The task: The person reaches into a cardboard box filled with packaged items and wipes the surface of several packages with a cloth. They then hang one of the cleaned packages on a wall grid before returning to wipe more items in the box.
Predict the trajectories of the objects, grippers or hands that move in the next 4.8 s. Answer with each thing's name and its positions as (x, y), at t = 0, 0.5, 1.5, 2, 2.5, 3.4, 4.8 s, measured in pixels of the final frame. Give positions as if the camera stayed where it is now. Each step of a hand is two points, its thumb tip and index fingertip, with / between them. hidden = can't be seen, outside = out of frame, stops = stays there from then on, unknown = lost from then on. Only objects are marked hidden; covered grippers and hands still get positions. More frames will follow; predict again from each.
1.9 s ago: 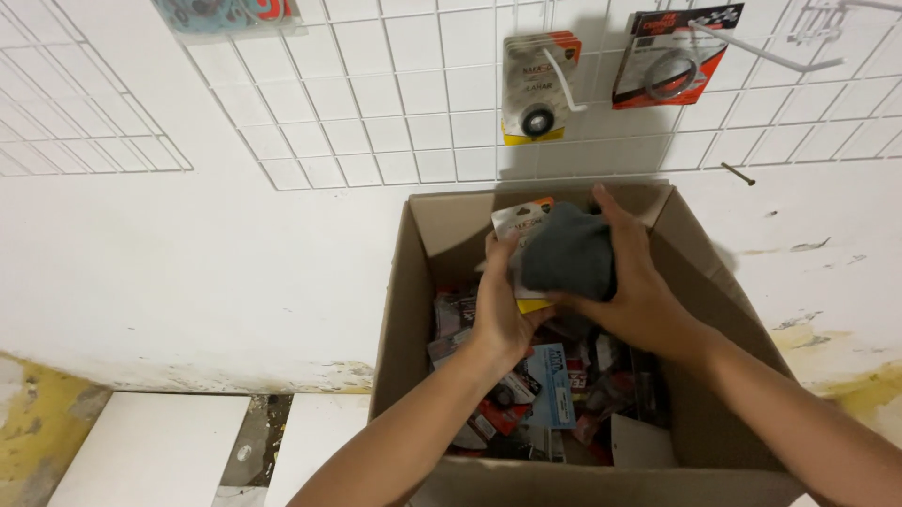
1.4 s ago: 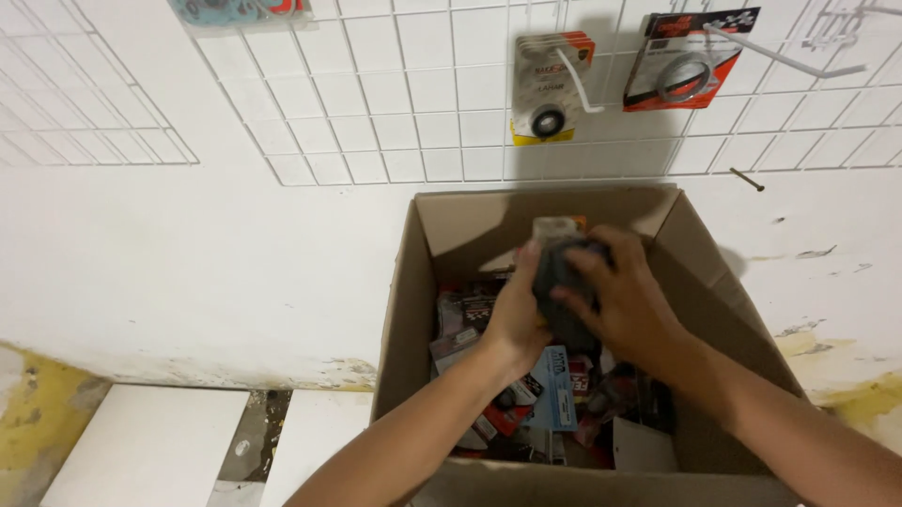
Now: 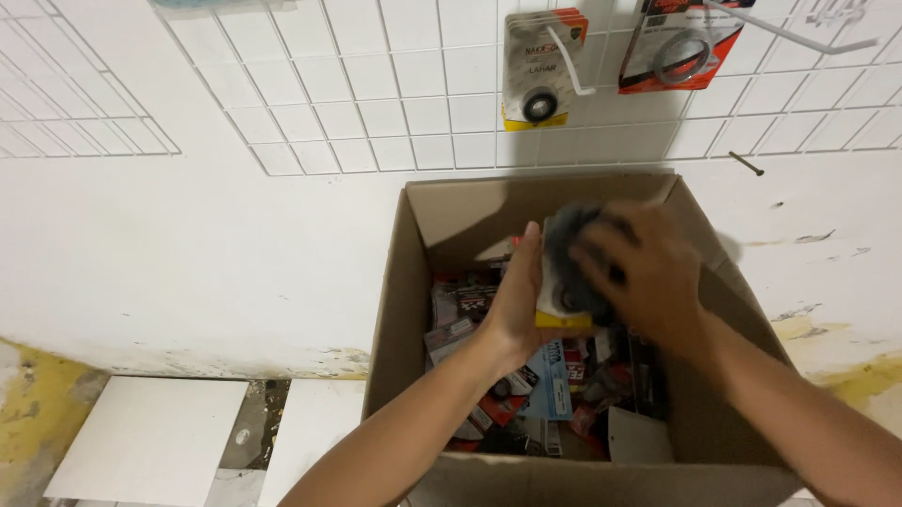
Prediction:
white and yellow bearing package: (555, 284) (556, 247) (539, 258) (551, 252) (550, 255) (553, 259) (545, 282)
dark gray wiping cloth: (581, 258) (561, 271) (556, 282) (565, 277) (571, 272) (597, 249) (551, 274)
left hand: (537, 206)/(562, 230) (521, 211)/(565, 246) (499, 223)/(552, 245) (513, 218)/(563, 235) (510, 216)/(554, 236) (566, 247)/(533, 211) (530, 228)/(581, 251)
right hand: (580, 252)/(586, 230) (561, 310)/(553, 285) (539, 307)/(537, 289) (544, 312)/(544, 291) (548, 297)/(553, 277) (580, 226)/(583, 222) (569, 308)/(546, 258)

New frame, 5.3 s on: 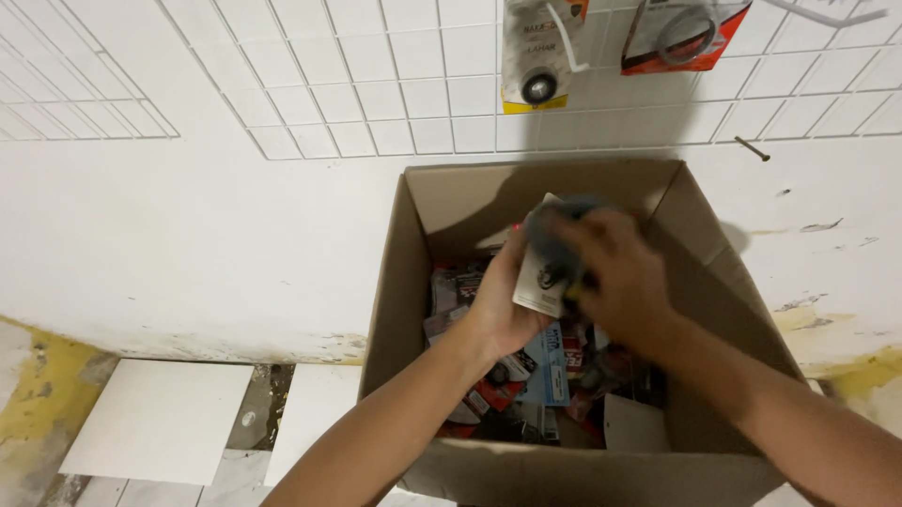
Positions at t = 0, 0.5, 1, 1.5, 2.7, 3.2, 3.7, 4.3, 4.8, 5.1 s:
white and yellow bearing package: (544, 263) (550, 281) (546, 280) (561, 254) (563, 284) (558, 289) (541, 243) (532, 231) (584, 221) (574, 217)
dark gray wiping cloth: (562, 241) (572, 245) (560, 252) (552, 273) (585, 235) (577, 240) (550, 273) (595, 246) (574, 242) (575, 243)
left hand: (520, 221)/(565, 237) (532, 235)/(574, 247) (534, 240)/(575, 246) (546, 242)/(581, 260) (543, 242)/(578, 249) (532, 239)/(582, 249) (519, 224)/(563, 235) (516, 212)/(505, 204) (571, 285)/(577, 234) (559, 282)/(546, 219)
right hand: (569, 283)/(558, 227) (586, 274)/(566, 217) (569, 293)/(552, 235) (575, 314)/(541, 262) (598, 260)/(581, 217) (583, 287)/(577, 232) (545, 320)/(538, 269) (561, 249)/(573, 234) (569, 273)/(571, 232) (595, 294)/(565, 239)

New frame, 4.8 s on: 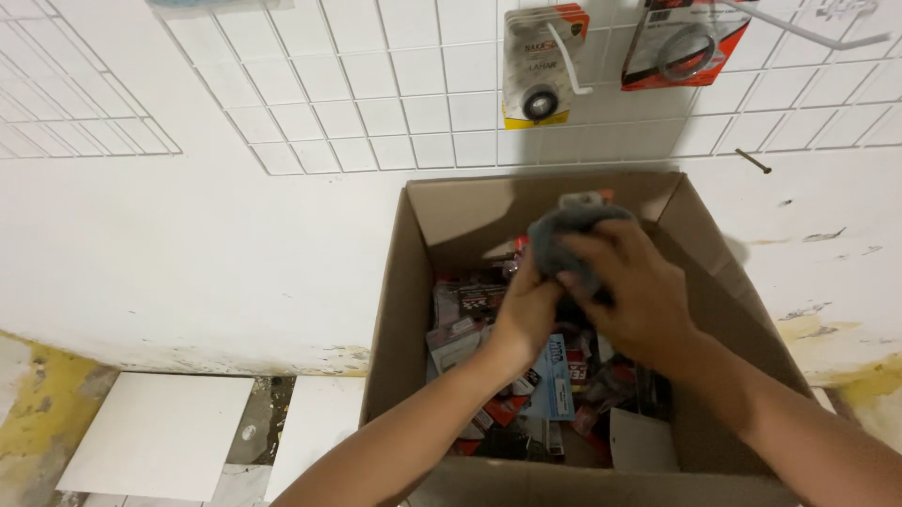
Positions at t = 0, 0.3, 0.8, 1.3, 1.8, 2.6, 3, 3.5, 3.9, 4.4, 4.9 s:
white and yellow bearing package: (581, 225) (570, 221) (563, 262) (573, 267) (538, 224) (534, 240) (551, 252) (566, 290) (552, 294) (549, 295) (547, 275)
dark gray wiping cloth: (571, 246) (573, 246) (580, 233) (589, 233) (585, 231) (553, 288) (564, 277) (588, 247) (573, 267) (576, 263) (567, 270)
left hand: (568, 289)/(574, 238) (557, 286)/(543, 223) (571, 275)/(557, 212) (576, 288)/(565, 222) (532, 237)/(514, 188) (496, 223)/(547, 218) (516, 220)/(570, 235) (540, 229)/(586, 259) (523, 204)/(544, 239) (519, 208)/(533, 240) (534, 214)/(524, 238)
right hand: (567, 277)/(567, 237) (593, 297)/(562, 244) (597, 262)/(571, 223) (597, 256)/(583, 227) (592, 248)/(582, 221) (567, 301)/(548, 263) (584, 300)/(557, 259) (608, 266)/(587, 228) (589, 284)/(565, 249) (576, 285)/(554, 262) (562, 282)/(553, 253)

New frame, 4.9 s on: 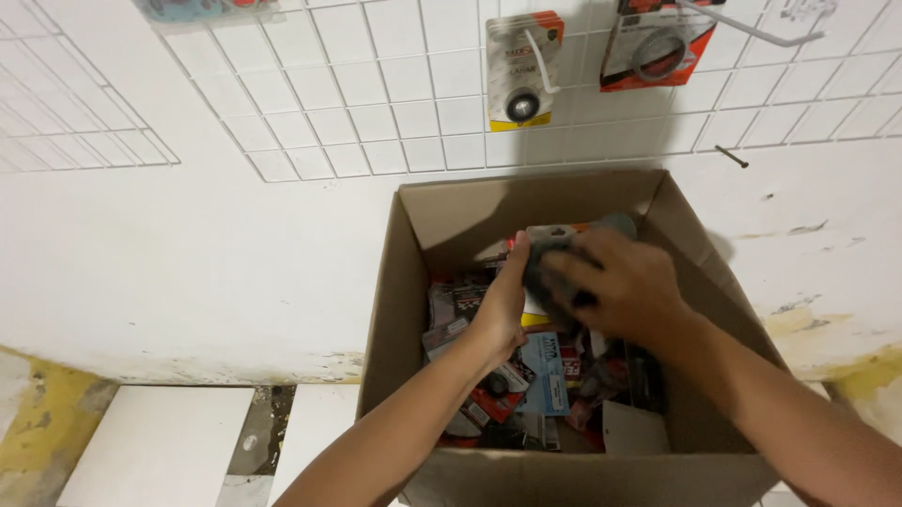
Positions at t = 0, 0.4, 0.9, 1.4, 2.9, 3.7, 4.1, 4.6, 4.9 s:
white and yellow bearing package: (543, 277) (546, 274) (528, 261) (515, 244) (562, 313) (529, 278) (553, 294) (562, 290) (532, 270)
dark gray wiping cloth: (562, 272) (579, 247) (572, 266) (547, 318) (594, 277) (560, 269) (585, 254) (626, 249) (593, 241)
left hand: (529, 217)/(520, 242) (516, 210)/(515, 252) (475, 214)/(539, 243) (454, 226)/(523, 222) (581, 256)/(575, 301) (512, 225)/(558, 246) (540, 243)/(584, 264) (538, 225)/(570, 255) (486, 226)/(530, 229)
right hand: (557, 284)/(548, 255) (587, 264)/(581, 224) (570, 280)/(569, 256) (539, 315)/(538, 296) (582, 263)/(586, 247) (567, 296)/(532, 266) (590, 259)/(579, 226) (612, 204)/(619, 215) (599, 238)/(610, 199)

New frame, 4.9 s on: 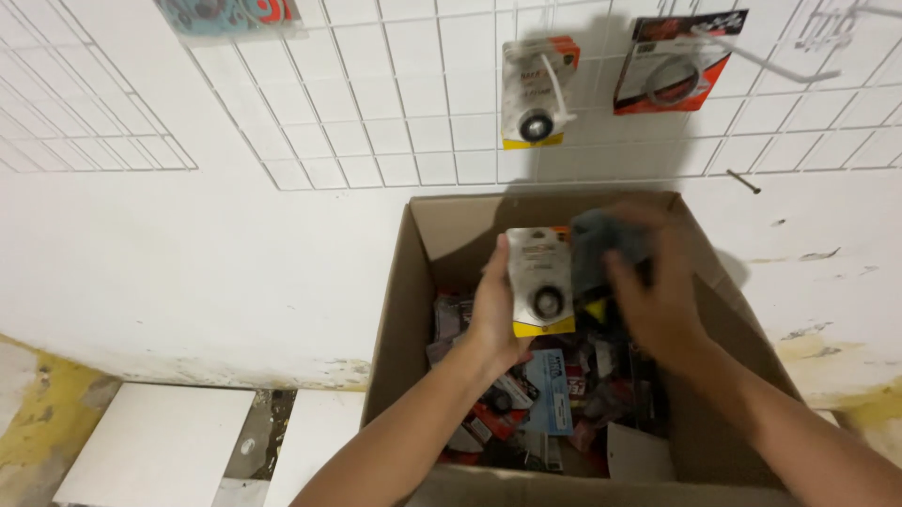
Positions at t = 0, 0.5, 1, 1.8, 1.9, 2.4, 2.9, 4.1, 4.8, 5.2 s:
white and yellow bearing package: (541, 282) (507, 263) (532, 263) (552, 271) (562, 286) (565, 310) (570, 321) (568, 325) (551, 297) (509, 267)
dark gray wiping cloth: (603, 255) (559, 313) (555, 342) (564, 313) (566, 311) (590, 273) (591, 279) (595, 280) (586, 268) (557, 335)
left hand: (496, 236)/(540, 240) (452, 237)/(512, 223) (493, 246)/(554, 251) (509, 256)/(564, 274) (522, 260)/(569, 282) (536, 248)/(593, 269) (550, 261)/(598, 280) (562, 269)/(590, 293) (521, 246)/(551, 247) (447, 237)/(519, 235)
right hand: (609, 252)/(621, 214) (553, 331)/(552, 302) (550, 361)/(535, 321) (542, 347)/(538, 301) (562, 315)/(552, 287) (592, 269)/(583, 247) (597, 288)/(596, 255) (588, 265)/(594, 247) (588, 265)/(584, 245) (545, 330)/(547, 307)

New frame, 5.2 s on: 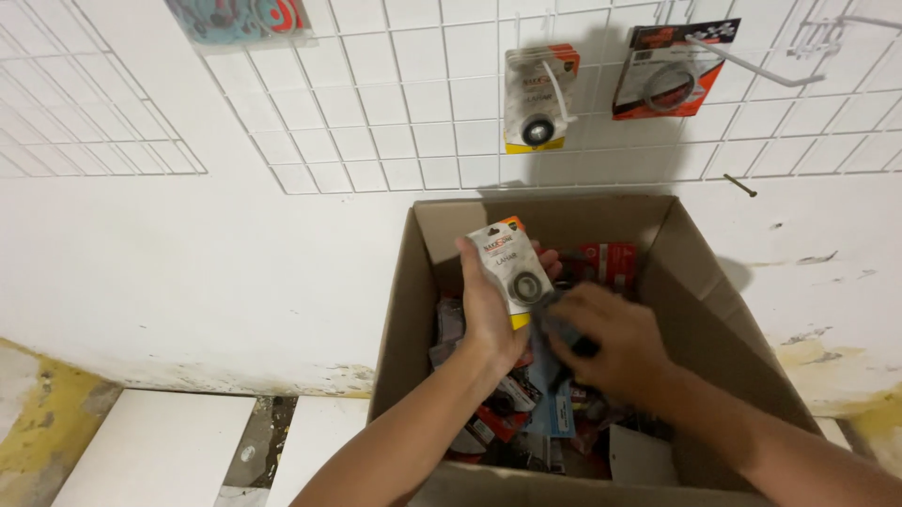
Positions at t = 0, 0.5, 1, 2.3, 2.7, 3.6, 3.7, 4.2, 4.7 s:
white and yellow bearing package: (512, 270) (556, 274) (549, 295) (608, 210) (583, 196) (558, 139) (552, 130) (541, 129) (541, 127)
dark gray wiping cloth: (560, 335) (568, 329) (601, 279) (563, 312) stops
left hand: (451, 241)/(521, 239) (517, 240)/(581, 271) (582, 265)/(548, 250) (575, 207)/(578, 194) (554, 192)/(552, 182) (529, 131)/(527, 131) (524, 122)/(523, 122) (514, 119)/(513, 120) (512, 144)/(508, 145)
right hand: (547, 332)/(550, 309) (557, 336)/(547, 311) (600, 279)/(605, 250) (651, 205)/(640, 198) (629, 186)/(628, 178) (589, 128)/(599, 128) (580, 118)/(590, 121) (570, 116)/(577, 116) (570, 145)/(572, 141)

